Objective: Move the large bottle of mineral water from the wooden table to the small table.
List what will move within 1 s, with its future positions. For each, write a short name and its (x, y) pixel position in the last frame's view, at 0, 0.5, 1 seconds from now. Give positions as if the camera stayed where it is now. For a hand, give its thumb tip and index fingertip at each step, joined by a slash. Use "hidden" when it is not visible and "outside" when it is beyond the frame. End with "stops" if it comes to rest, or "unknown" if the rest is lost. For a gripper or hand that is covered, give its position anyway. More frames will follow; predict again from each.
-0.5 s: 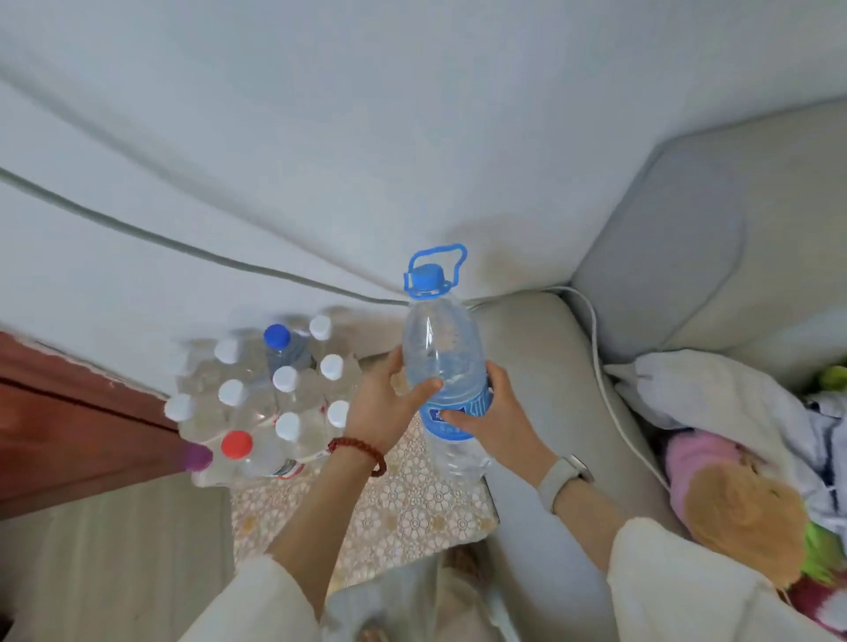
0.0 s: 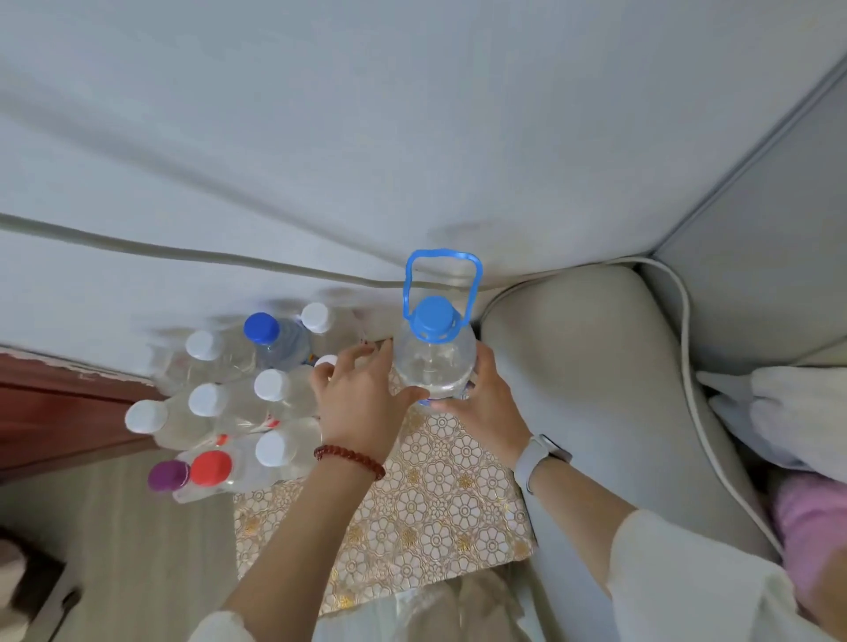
large clear water bottle with blue cap and handle: (435, 355) (416, 359) (413, 344)
left hand: (424, 379)/(394, 334) (412, 382)/(382, 319) (419, 380)/(376, 327)
right hand: (421, 399)/(451, 339) (416, 400)/(436, 324) (428, 378)/(436, 301)

